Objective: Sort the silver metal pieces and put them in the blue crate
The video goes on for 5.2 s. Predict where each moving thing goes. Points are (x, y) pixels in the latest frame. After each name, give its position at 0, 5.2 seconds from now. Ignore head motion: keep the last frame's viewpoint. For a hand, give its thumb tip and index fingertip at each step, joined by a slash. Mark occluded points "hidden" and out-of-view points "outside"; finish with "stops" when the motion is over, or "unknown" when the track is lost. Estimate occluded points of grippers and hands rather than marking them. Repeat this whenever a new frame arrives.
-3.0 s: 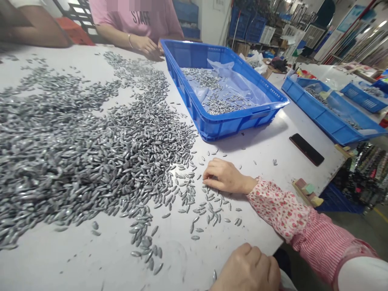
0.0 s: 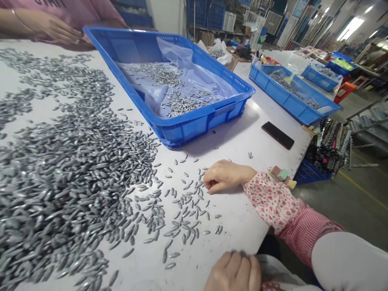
left hand: (255, 261)/(254, 260) (248, 257)/(255, 262)
right hand: (210, 191)/(213, 190) (195, 170)/(199, 170)

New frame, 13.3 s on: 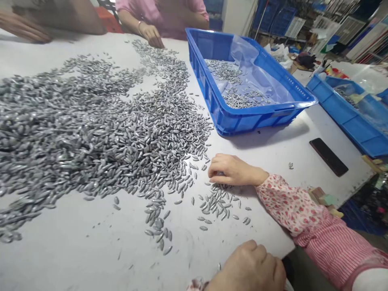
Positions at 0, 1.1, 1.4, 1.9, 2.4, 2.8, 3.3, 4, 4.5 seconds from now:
right hand: (208, 182)/(213, 180) (209, 186)/(214, 187) (205, 205)/(207, 203) (204, 200)/(210, 200) (201, 207)/(206, 205) (201, 198)/(206, 199) (200, 209)/(206, 207) (198, 189)/(199, 191) (199, 185)/(198, 187)

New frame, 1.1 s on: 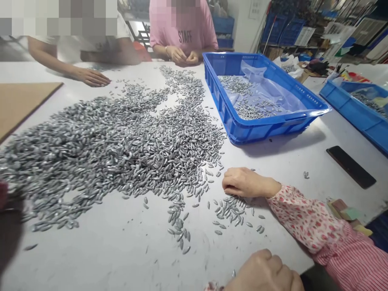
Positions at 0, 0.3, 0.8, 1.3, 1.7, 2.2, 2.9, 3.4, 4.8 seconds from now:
left hand: (290, 270)/(284, 288) (293, 272)/(288, 287) (293, 274)/(289, 289) (295, 277)/outside (294, 276)/(288, 290) (295, 277)/(290, 290) (293, 270)/(287, 284) stops
right hand: (224, 191)/(228, 193) (220, 209)/(222, 207) (219, 204)/(224, 205) (217, 211)/(221, 209) (216, 202)/(221, 203) (216, 212)/(220, 211) (213, 193)/(214, 195) (214, 189)/(213, 192) (215, 179)/(213, 177)

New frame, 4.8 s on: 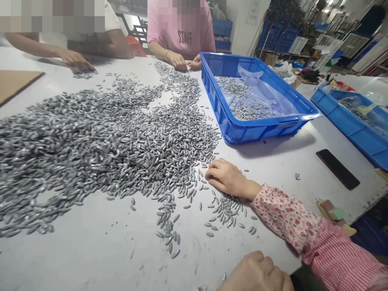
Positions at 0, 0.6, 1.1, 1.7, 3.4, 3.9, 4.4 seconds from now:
left hand: (282, 273)/(276, 289) (280, 267)/(274, 285) (281, 280)/outside (286, 286)/outside (268, 98)/(251, 106) unknown
right hand: (209, 180)/(206, 178) (211, 174)/(213, 177) (251, 160)/(249, 160) (232, 226)/(217, 194) unknown

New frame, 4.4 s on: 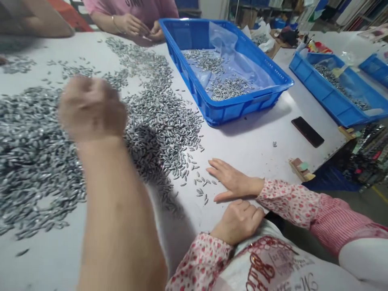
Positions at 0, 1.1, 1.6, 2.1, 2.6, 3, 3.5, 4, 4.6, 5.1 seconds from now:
small handful of silver metal pieces: (217, 175) (217, 175) (217, 175) (205, 187) (211, 170) (224, 78) hidden hidden hidden hidden
cluster of silver metal pieces: hidden hidden hidden hidden hidden hidden hidden (187, 133) (184, 127) (178, 155)
left hand: (247, 166)/(244, 154) (260, 209)/(254, 216) (259, 207)/(253, 216) (262, 211)/(257, 217) (261, 211)/(256, 218) (262, 209)/(255, 217) (260, 209)/(255, 217) (255, 206)/(255, 210) (226, 177)/(227, 189) (232, 183)/(237, 192)
right hand: (214, 202)/(207, 170) (197, 76)/(209, 94) (210, 145)/(210, 141) (194, 198)/(199, 186) (198, 171)/(206, 171) (214, 66)/(218, 74) (209, 183)/(210, 179) (211, 134)/(209, 135) (181, 134)/(176, 125) (186, 165)/(176, 162)

